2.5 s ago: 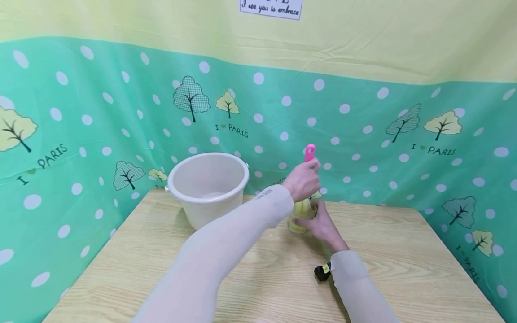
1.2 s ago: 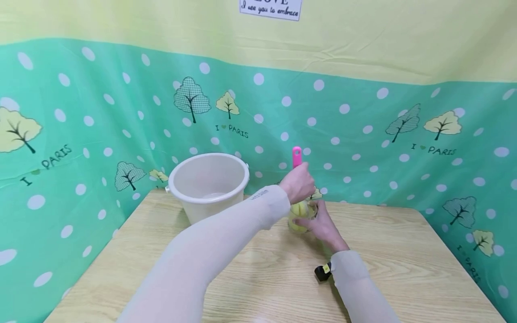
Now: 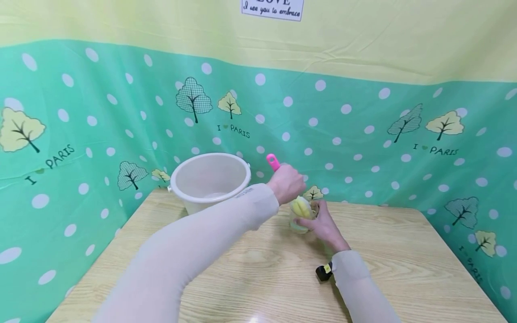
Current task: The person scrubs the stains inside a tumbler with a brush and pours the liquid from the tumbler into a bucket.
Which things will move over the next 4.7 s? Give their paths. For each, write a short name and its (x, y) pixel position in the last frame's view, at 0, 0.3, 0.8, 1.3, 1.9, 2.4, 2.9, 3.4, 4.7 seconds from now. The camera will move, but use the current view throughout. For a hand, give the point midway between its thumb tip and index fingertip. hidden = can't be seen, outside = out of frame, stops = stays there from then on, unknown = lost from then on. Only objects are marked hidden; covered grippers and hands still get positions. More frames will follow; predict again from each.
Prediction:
sponge brush with pink handle: (289, 187) (287, 188) (282, 193) (278, 198) (277, 201) (276, 202) (276, 202) (274, 203) (272, 205)
left hand: (286, 189) (284, 193) (280, 196) (274, 199) (280, 204) (281, 205) (280, 206) (278, 206) (273, 208)

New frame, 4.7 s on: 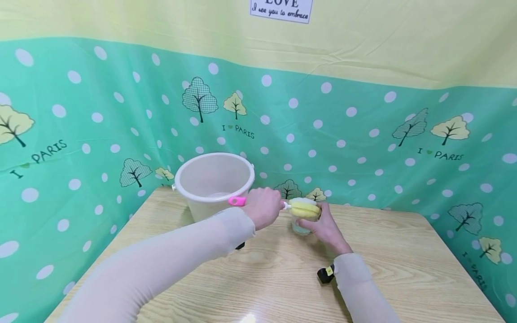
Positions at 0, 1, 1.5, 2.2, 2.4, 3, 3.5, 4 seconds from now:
sponge brush with pink handle: (275, 205) (272, 208) (271, 208) (271, 209) (271, 210) (270, 212) (268, 216) (266, 224)
left hand: (277, 209) (271, 213) (270, 211) (268, 213) (266, 215) (267, 217) (265, 221) (264, 230)

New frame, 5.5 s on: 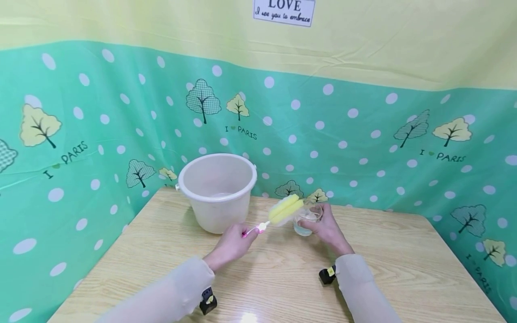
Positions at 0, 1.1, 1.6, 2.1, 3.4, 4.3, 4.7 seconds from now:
sponge brush with pink handle: (254, 232) (248, 238) (248, 242) (247, 245) (247, 248) (249, 254) (249, 254)
left hand: (250, 239) (243, 244) (244, 249) (244, 251) (243, 251) (242, 256) (243, 256)

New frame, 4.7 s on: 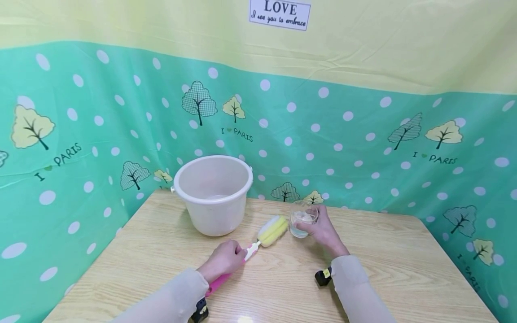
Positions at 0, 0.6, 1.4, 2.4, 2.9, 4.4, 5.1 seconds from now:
left hand: (239, 258) (239, 257) (233, 249) (219, 240) (207, 225) (185, 199) (184, 195)

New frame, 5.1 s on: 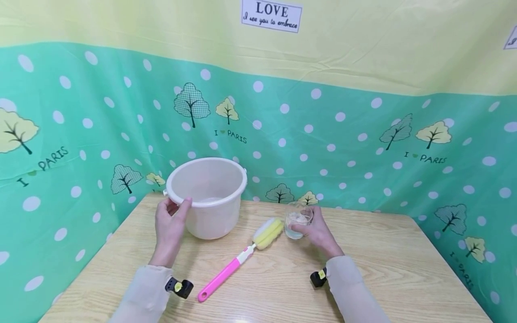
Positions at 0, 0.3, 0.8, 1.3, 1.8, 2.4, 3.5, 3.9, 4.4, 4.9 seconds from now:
clear glass tumbler: (298, 222) (298, 221) (298, 221) (298, 221) (298, 221) (299, 219) (299, 214) (297, 211) (290, 206) (284, 202)
right hand: (296, 219) (295, 219) (295, 220) (294, 219) (295, 218) (297, 216) (297, 210) (294, 207) (288, 202) (282, 199)

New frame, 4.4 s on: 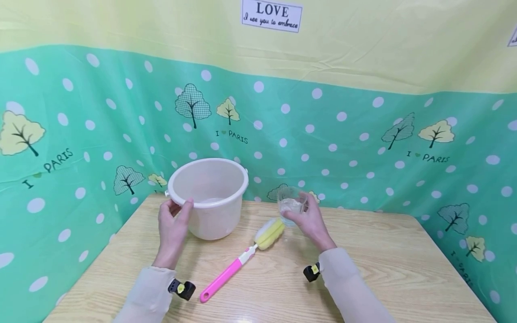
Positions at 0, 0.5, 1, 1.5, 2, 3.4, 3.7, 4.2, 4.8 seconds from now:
clear glass tumbler: (292, 206) (286, 202) (282, 200) (278, 197) (274, 193) (263, 185) (262, 184) (261, 182) (260, 179)
right hand: (289, 203) (284, 199) (279, 197) (275, 194) (272, 190) (259, 182) (258, 181) (257, 180) (256, 176)

